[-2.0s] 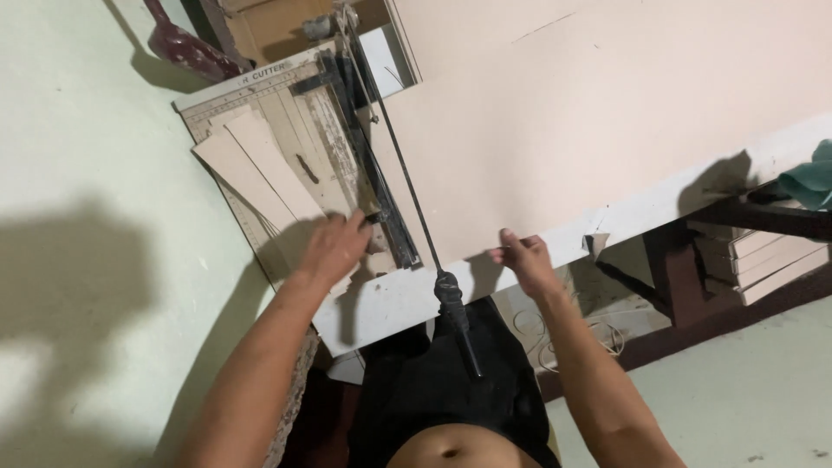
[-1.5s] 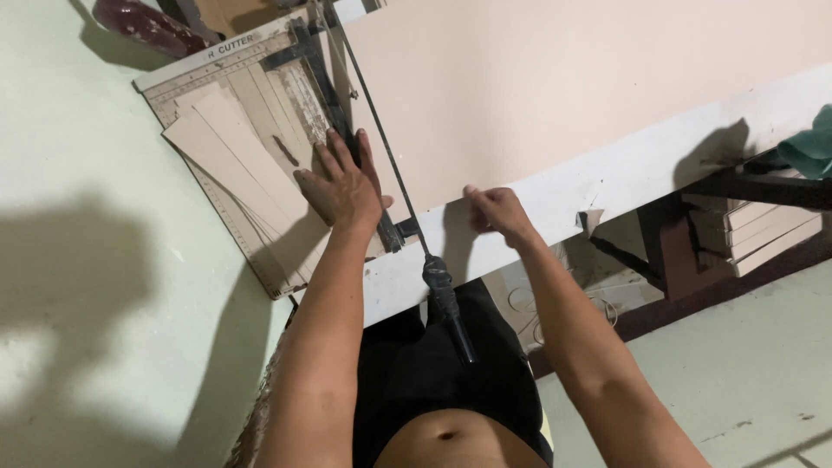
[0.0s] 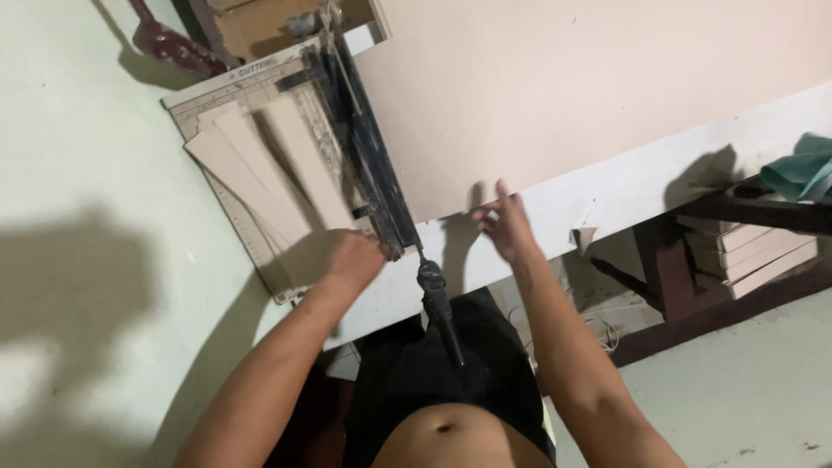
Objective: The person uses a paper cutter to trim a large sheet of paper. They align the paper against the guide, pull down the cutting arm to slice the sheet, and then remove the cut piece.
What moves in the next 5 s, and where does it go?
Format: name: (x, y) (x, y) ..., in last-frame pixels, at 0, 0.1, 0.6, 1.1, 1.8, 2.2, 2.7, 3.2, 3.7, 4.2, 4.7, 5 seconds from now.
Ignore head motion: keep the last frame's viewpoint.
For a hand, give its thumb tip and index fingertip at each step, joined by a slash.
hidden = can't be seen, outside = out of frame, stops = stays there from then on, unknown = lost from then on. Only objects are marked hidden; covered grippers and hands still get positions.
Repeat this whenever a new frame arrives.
large beige paper sheet: (585, 91) (586, 94) (575, 97) (552, 103) (573, 81) (584, 91) (563, 109) (554, 97) (570, 87) (570, 87) (570, 87) (578, 84)
beige paper strip: (309, 169) (270, 176) (269, 180) (262, 178) hidden hidden hidden hidden hidden hidden hidden hidden
beige paper strip: hidden hidden hidden hidden hidden (364, 161) (297, 184) (297, 177) (297, 177) (297, 177) (278, 163) hidden
beige paper strip: hidden hidden hidden hidden hidden hidden hidden hidden (374, 150) (376, 152) (301, 165) (270, 165)
left hand: (372, 258)/(366, 266) (353, 262)/(348, 257) (295, 198)/(244, 178) (391, 213)/(366, 146) (398, 214)/(370, 157) (393, 223)/(386, 230) (336, 265)/(340, 266) (399, 198)/(367, 138) (393, 204)/(363, 141) (346, 221)/(348, 211) (331, 206)/(295, 171) (285, 187)/(241, 176)
right hand: (496, 186)/(503, 195) (506, 191)/(507, 201) (470, 202)/(466, 217) (463, 200)/(462, 224) (422, 297)/(433, 264) (502, 187)/(499, 207) (474, 213)/(472, 220) (463, 195)/(461, 219) (433, 286)/(433, 241) (448, 286)/(446, 244) (501, 187)/(517, 197) (508, 189)/(511, 200)

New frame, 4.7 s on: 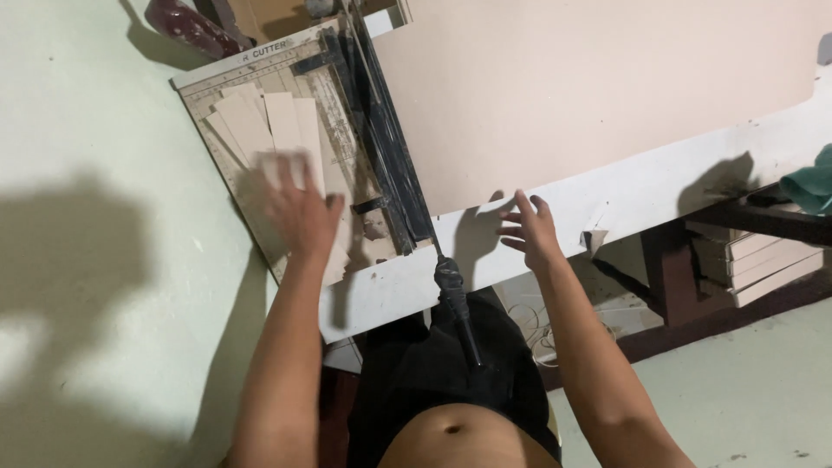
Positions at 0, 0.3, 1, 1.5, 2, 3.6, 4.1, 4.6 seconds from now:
large beige paper sheet: (598, 85) (604, 85) (569, 93) (588, 85) (588, 85) (588, 85) (583, 93) (554, 106)
beige paper strip: (312, 156) (280, 155) (277, 161) hidden hidden hidden hidden hidden
beige paper strip: hidden hidden hidden (389, 130) (381, 139) (293, 158) hidden hidden
beige paper strip: hidden hidden hidden hidden hidden (391, 137) (327, 167) (291, 160)
left hand: (341, 199)/(305, 162) (294, 178)/(249, 165) (406, 197)/(376, 132) (400, 199)/(377, 133) (416, 194)/(428, 188) (402, 202)/(383, 139) (389, 255)/(381, 263) (400, 195)/(381, 149)
right hand: (517, 188)/(531, 197) (522, 189)/(523, 200) (487, 191)/(483, 209) (438, 298)/(447, 250) (479, 237)/(482, 228) (443, 298)/(448, 246) (510, 181)/(511, 194) (477, 204)/(471, 220)

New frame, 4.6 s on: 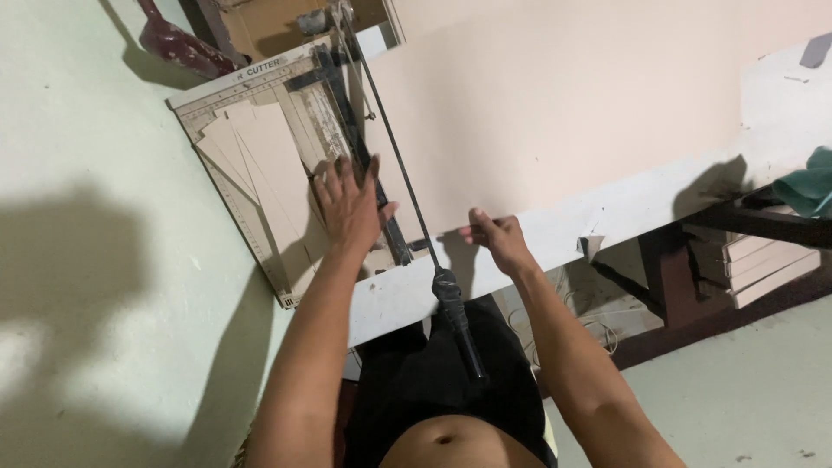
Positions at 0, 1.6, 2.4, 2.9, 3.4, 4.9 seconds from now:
large beige paper sheet: (546, 114) (576, 100) (527, 106) (539, 96) stops
beige paper strip: hidden (362, 170) (289, 169) (289, 169) hidden hidden
beige paper strip: hidden hidden hidden (377, 141) (333, 176) (288, 165)
left hand: (396, 204)/(375, 159) (406, 270)/(403, 275) (398, 218)/(374, 151) (399, 216)/(377, 152) (389, 265)/(386, 272) (390, 170)/(391, 155)
right hand: (473, 212)/(467, 227) (503, 191)/(492, 209) (461, 225)/(462, 238) (438, 301)/(445, 253) (502, 182)/(510, 197) (465, 276)/(470, 246)

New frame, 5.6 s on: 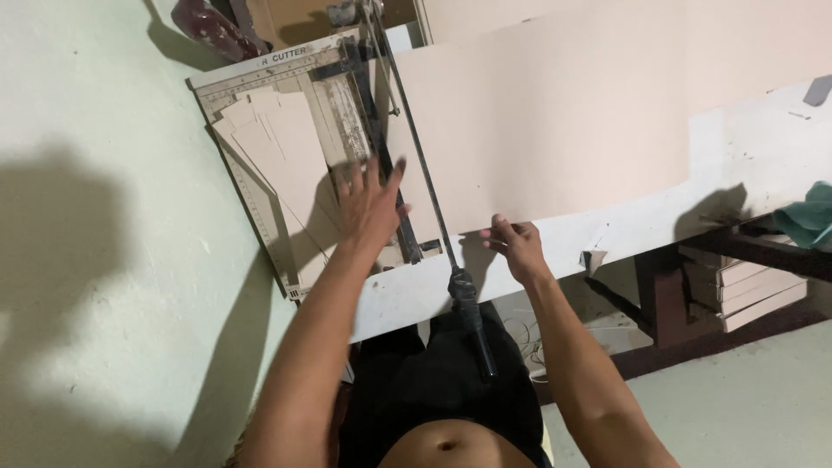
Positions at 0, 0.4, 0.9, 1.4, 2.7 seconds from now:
large beige paper sheet: (533, 124) (532, 118) (529, 128) (529, 127) (554, 129)
left hand: (409, 208)/(400, 166) (410, 203)/(391, 139) (407, 209)/(389, 144) (406, 212)/(389, 144) (347, 245)/(352, 227)
right hand: (496, 217)/(492, 226) (487, 210)/(460, 227) (484, 213)/(478, 229) (478, 240)/(479, 251) (584, 204)/(584, 215)

